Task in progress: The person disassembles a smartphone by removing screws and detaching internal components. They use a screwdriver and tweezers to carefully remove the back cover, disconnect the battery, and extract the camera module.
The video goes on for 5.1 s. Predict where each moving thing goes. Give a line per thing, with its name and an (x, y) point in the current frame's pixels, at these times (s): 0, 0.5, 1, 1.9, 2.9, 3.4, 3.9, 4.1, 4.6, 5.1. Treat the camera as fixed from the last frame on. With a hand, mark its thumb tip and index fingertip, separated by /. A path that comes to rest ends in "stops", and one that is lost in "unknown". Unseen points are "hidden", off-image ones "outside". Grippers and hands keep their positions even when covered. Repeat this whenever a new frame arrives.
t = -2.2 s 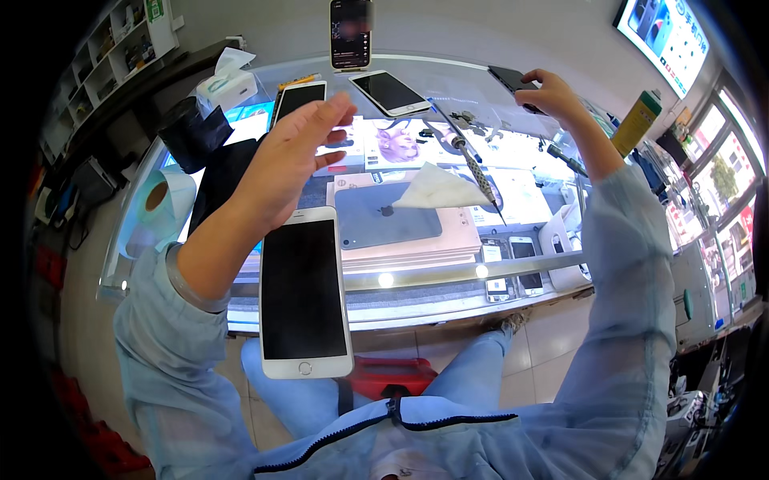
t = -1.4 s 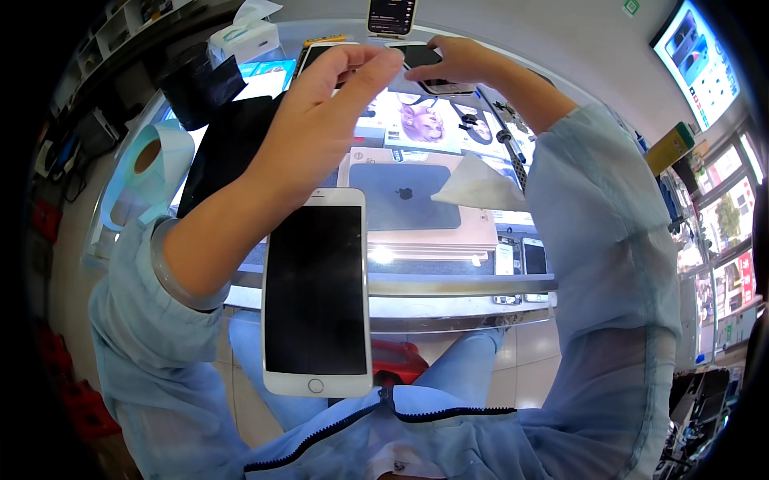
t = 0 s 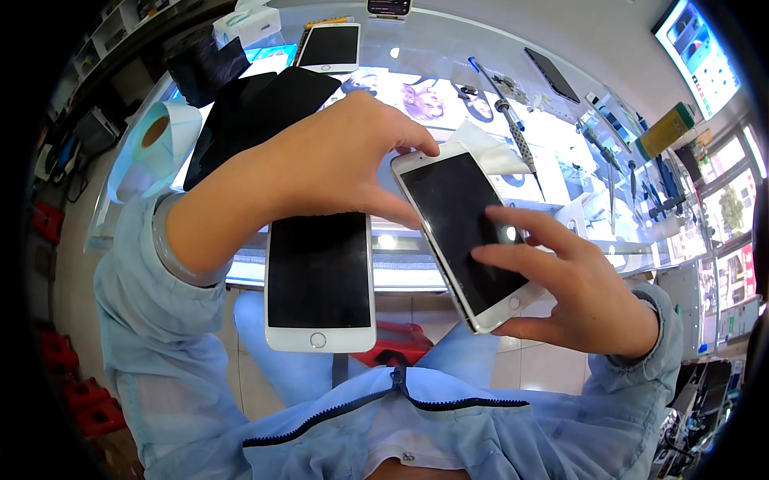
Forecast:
white smartphone with loose screen: (465, 235) (463, 235) (456, 213) (447, 223) (453, 206) (459, 207) (457, 209) (464, 214) (463, 219) (480, 220)
perforated metal screwdriver: (524, 149) (524, 149) (525, 146) (519, 118) (508, 101) (506, 95) (508, 104) (512, 109) (506, 116) (514, 111)
left hand: (405, 218)/(429, 152) (409, 166)/(410, 151) (426, 134)/(397, 140) (409, 145)/(428, 87) (414, 149)/(426, 96) (415, 147)/(436, 79) (420, 144)/(435, 87) (420, 145)/(434, 87) (420, 149)/(431, 102) (413, 121)/(390, 15)
right hand: (505, 328)/(488, 259) (546, 109)/(522, 78) (510, 135)/(515, 113) (542, 134)/(602, 65) (492, 134)/(560, 41) (489, 130)/(544, 32) (495, 139)/(555, 39) (507, 132)/(559, 44) (487, 157)/(565, 50) (484, 149)/(562, 51)

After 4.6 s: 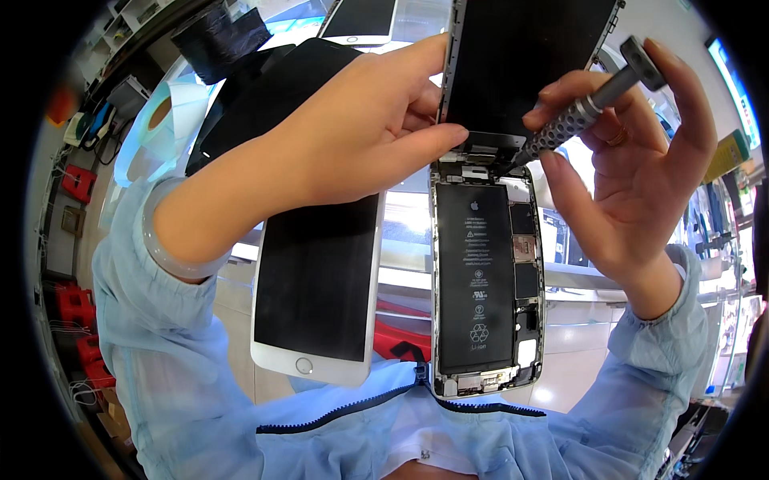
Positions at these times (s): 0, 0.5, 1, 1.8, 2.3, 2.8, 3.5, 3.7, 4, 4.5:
perforated metal screwdriver: (570, 122) (575, 111) (603, 126) (596, 128) (601, 128) (597, 128) (590, 122) stops
left hand: (453, 145)/(472, 87) (445, 110)/outside (442, 155)/(477, 144) (441, 177)/(477, 144) (445, 177)/(483, 147) (441, 178)/(480, 146) (439, 179)/(477, 147) unknown
right hand: (536, 167)/(653, 42) (534, 155)/(643, 45) (572, 152)/(682, 71) (562, 159)/(664, 68) (568, 160)/(672, 68) (568, 154)/(670, 67) (559, 144)/(662, 49) (558, 151)/(648, 32) (553, 159)/(665, 40) (563, 137)/(662, 47)

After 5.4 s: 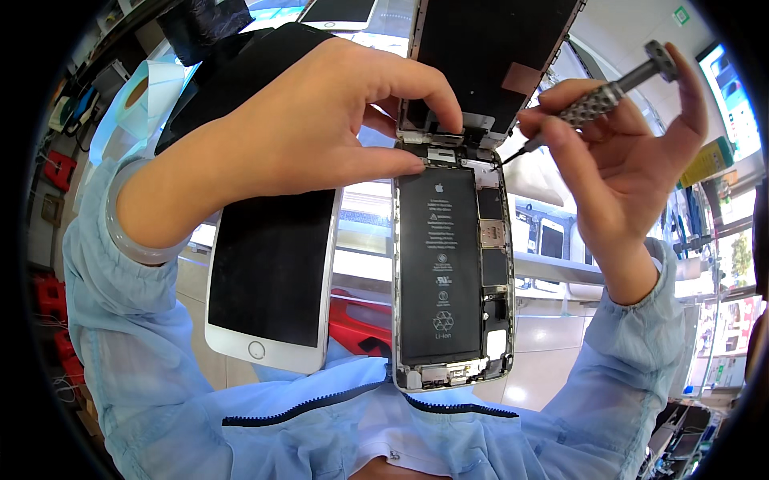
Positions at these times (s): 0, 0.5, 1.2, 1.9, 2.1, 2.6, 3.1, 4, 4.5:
perforated metal screwdriver: (589, 107) (577, 113) (571, 116) (553, 111) (549, 112) (554, 110) (582, 109) (564, 124) (554, 109)
right hand: (556, 128)/(660, 48) (541, 137)/(649, 45) (530, 141)/(642, 35) (514, 152)/(629, 25) (518, 155)/(635, 23) (518, 152)/(625, 23) (545, 140)/(648, 45) (522, 160)/(620, 20) (515, 163)/(631, 23)

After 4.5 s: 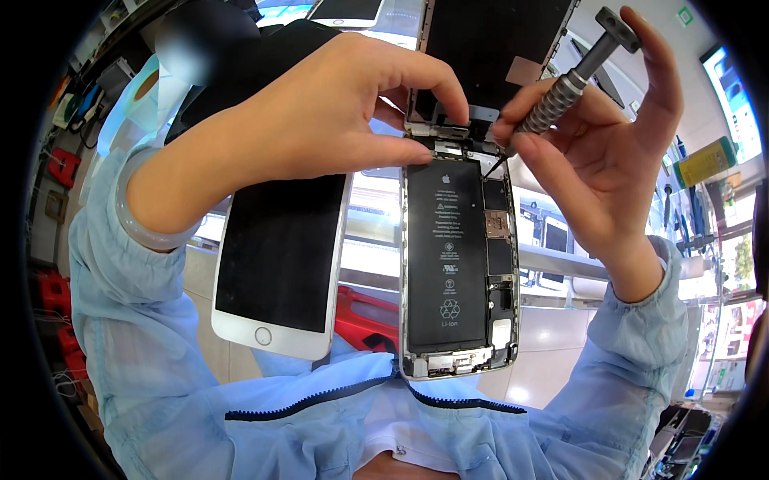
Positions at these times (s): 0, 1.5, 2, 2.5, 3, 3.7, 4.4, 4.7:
perforated metal screwdriver: (554, 103) (555, 107) (559, 108) (584, 100) (579, 102) (593, 94) (571, 83) (581, 114)
right hand: (518, 156)/(627, 20) (530, 140)/(611, 27) (534, 141)/(620, 29) (558, 121)/(637, 35) (549, 126)/(634, 36) (564, 112)/(654, 38) (530, 106)/(649, 31) (544, 139)/(639, 31)

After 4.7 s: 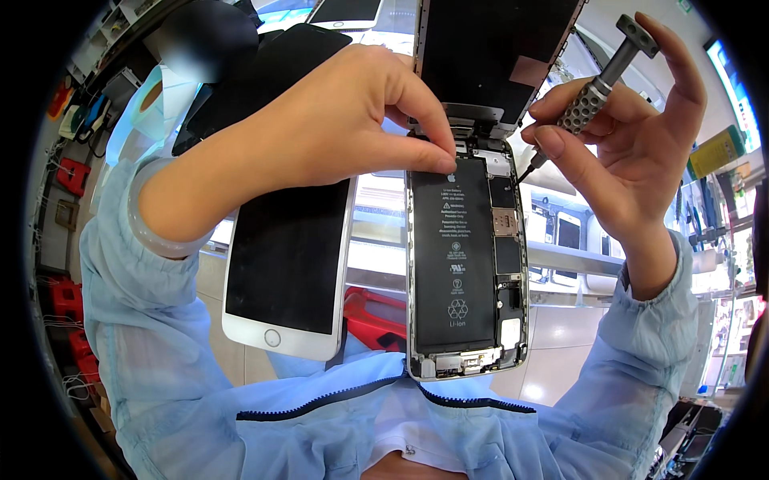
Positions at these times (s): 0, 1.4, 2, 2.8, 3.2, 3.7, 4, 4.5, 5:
perforated metal screwdriver: (585, 106) (547, 100) (562, 92) (631, 81) (655, 58) (614, 49) (615, 45) (641, 46) (588, 84)
left hand: (439, 165)/(440, 155) (469, 56)/(446, 140) (465, 50)/(445, 140) (455, 58)/(438, 142) (444, 58)/(445, 147) (453, 82)/(441, 149) (451, 73)/(439, 147) (466, 111)/(444, 149) (429, 160)/(447, 144)
right hand: (549, 134)/(638, 17) (509, 131)/(634, 39) (526, 122)/(643, 18) unknown

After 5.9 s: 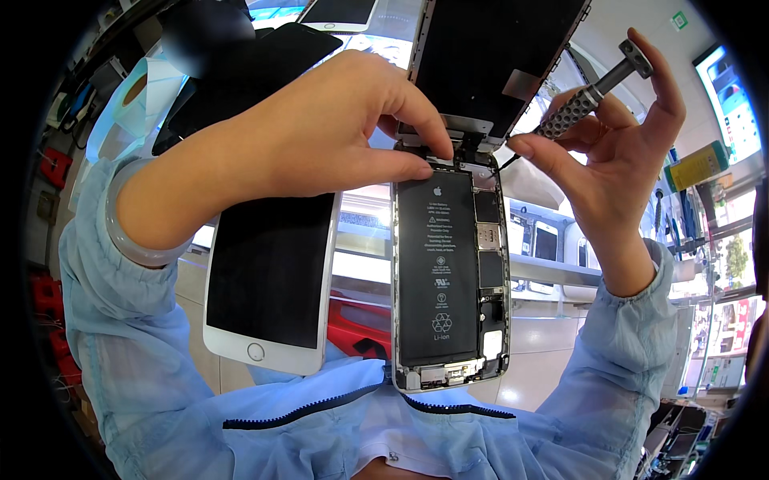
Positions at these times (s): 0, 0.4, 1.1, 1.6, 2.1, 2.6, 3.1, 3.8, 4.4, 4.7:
perforated metal screwdriver: (571, 112) (570, 109) (570, 117) (593, 121) (584, 123) (576, 124) (575, 121) (571, 126) (589, 124) (654, 74)
right hand: (525, 141)/(631, 37) (532, 145)/(629, 32) (537, 149)/(635, 26) (555, 143)/(653, 48) (544, 149)/(642, 43) (539, 152)/(629, 33) (535, 161)/(628, 33) (532, 160)/(628, 31) (560, 147)/(657, 43) (641, 79)/(644, 36)

